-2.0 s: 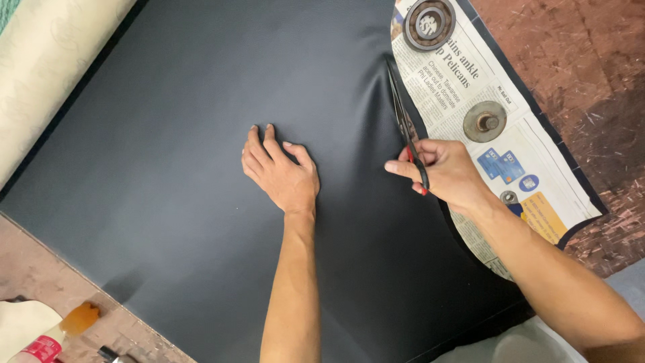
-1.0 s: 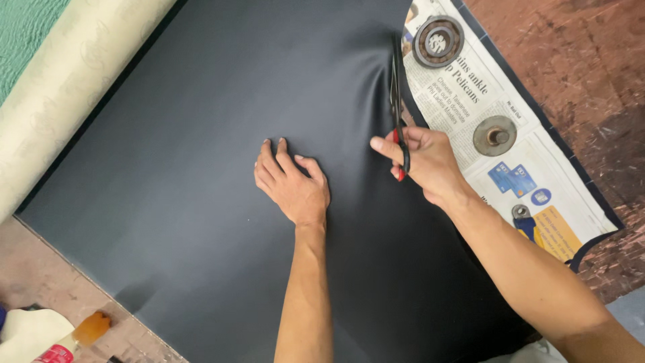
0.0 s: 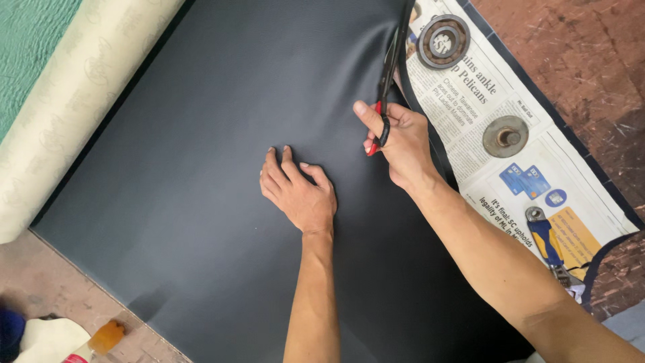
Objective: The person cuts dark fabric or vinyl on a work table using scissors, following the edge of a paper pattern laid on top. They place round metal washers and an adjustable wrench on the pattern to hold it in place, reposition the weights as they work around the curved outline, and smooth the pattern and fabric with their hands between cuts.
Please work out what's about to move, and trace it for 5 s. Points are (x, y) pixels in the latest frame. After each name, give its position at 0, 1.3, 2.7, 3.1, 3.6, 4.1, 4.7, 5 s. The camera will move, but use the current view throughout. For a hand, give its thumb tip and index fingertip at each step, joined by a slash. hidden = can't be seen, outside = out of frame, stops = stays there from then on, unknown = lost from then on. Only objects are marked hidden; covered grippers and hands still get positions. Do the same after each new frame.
red and black handled scissors: (385, 86) (377, 54) (373, 40) (377, 42) (515, 29) (492, 27) stops
left hand: (303, 165)/(286, 150) (303, 165)/(286, 150) (301, 168)/(284, 152) (301, 167)/(284, 152) (297, 168)/(282, 151) (294, 171)/(280, 153) stops
right hand: (359, 105)/(365, 118) (348, 61)/(351, 82) (347, 35)/(349, 62) (348, 43)/(350, 75) (500, 84)/(509, 76) (489, 82)/(502, 75) (483, 83)/(500, 68) (482, 83)/(498, 67)

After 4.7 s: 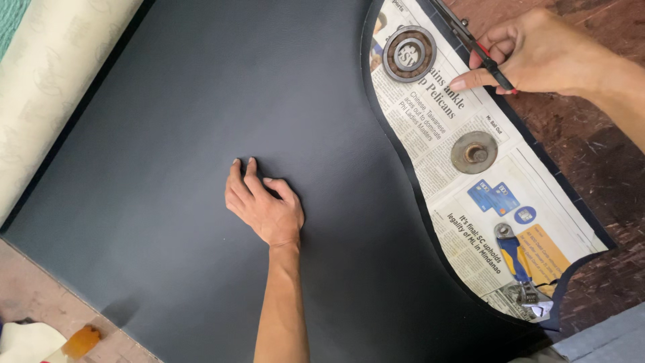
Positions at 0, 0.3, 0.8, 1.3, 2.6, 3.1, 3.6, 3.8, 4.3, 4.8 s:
red and black handled scissors: (464, 33) (463, 34) (464, 24) outside outside stops
newspaper pattern: (465, 178) (465, 178) (465, 178) (465, 178) (465, 178) (465, 178) (491, 179) (542, 98) outside outside
blue and yellow adjustable wrench: (515, 259) (515, 259) (515, 259) (515, 259) (511, 250) outside outside stops
curved black vinyl piece with cream backing: hidden hidden hidden hidden hidden hidden (387, 103) (387, 103) (592, 312) hidden
left hand: (266, 180)/(252, 162) (266, 181)/(252, 163) (263, 178)/(250, 158) (262, 163)/(246, 142) (458, 284)/(444, 273) (485, 248)/(445, 257) (550, 280)/(473, 264) (523, 289)/(506, 262) outside unknown
right hand: (460, 92)/(478, 76) (458, 92)/(475, 75) (459, 84)/(473, 58) (633, 47)/outside (499, 251)/(468, 263) (583, 108)/(580, 83) (493, 157)/(474, 145) (612, 57)/(614, 34) outside outside

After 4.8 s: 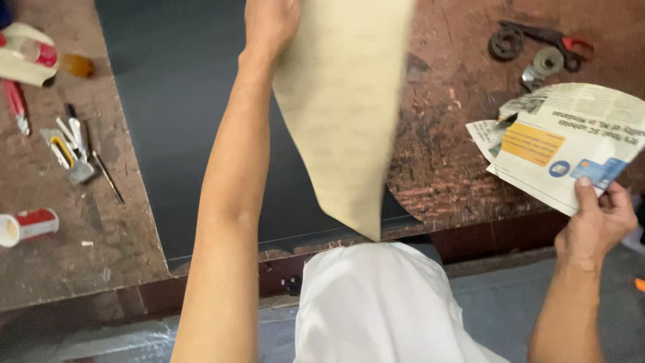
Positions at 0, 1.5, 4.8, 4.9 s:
newspaper pattern: (564, 141) (528, 195) hidden hidden
right hand: (579, 183)/(595, 174) (535, 236)/(542, 225) outside outside

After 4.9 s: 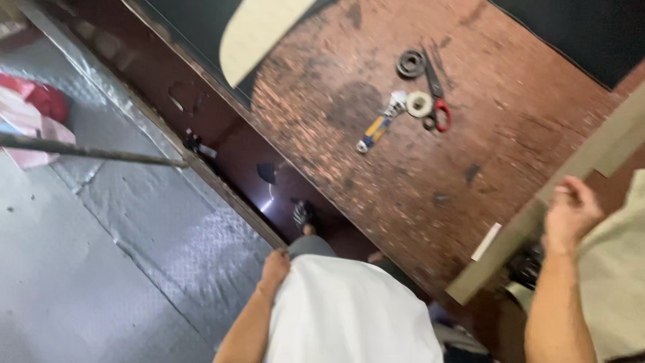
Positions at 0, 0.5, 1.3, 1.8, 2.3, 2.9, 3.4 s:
dark ring-shaped ball bearing: (410, 65) (410, 65) (369, 49) (315, 92) (302, 98) (297, 92) (302, 94)
left hand: (291, 246)/(291, 243) (207, 217)/(207, 214) (222, 55)/(222, 42) (258, 65)/(286, 15) (254, 66)/(288, 20) (253, 67)/(287, 20) (253, 70)/(286, 25)
right hand: (564, 181)/(571, 169) (426, 88)/(445, 82) (372, 58)/(398, 44) (314, 101)/(340, 100) (297, 107)/(329, 104) (289, 103)/(322, 94) (297, 99)/(328, 97)

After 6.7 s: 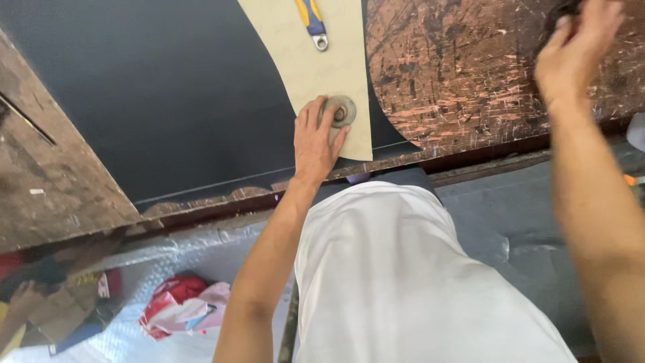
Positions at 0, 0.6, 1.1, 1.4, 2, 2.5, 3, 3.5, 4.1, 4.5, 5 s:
red and black handled scissors: hidden (416, 200) (386, 197) (383, 196) (384, 192) (383, 190) (381, 188) (380, 179) (381, 178) (384, 180) (383, 170)
left hand: (347, 130)/(337, 106) (357, 142)/(369, 100) (355, 141)/(363, 109) (355, 141)/(365, 109) (357, 141)/(366, 108) (355, 142)/(365, 109) (355, 141)/(365, 108) (354, 142)/(361, 100) (356, 142)/(361, 106) (358, 142)/(365, 104) (358, 142)/(364, 101)

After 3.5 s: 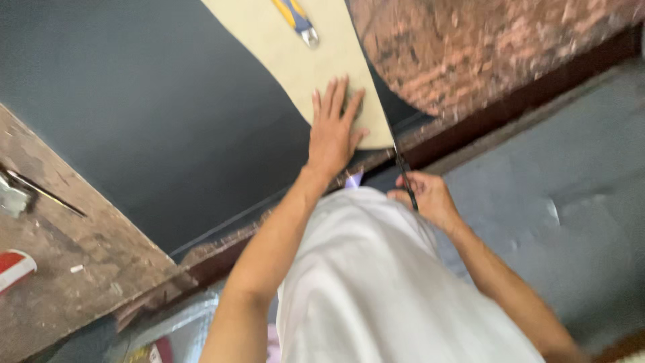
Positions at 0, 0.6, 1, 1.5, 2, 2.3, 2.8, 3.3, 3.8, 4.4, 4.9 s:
red and black handled scissors: (402, 166) (403, 165) (407, 165) (403, 156) (401, 149) (400, 148) (399, 143) (398, 141) (395, 138) (393, 132) (390, 126)
right hand: (390, 196)/(399, 188) (390, 194)/(401, 186) (393, 193)/(402, 185) (389, 185)/(400, 177) (388, 178)/(397, 168) (387, 178)/(397, 169) (388, 175)/(395, 166) (385, 171)/(394, 164) (381, 167)/(388, 155) (379, 162)/(385, 150) (376, 154)/(382, 143)

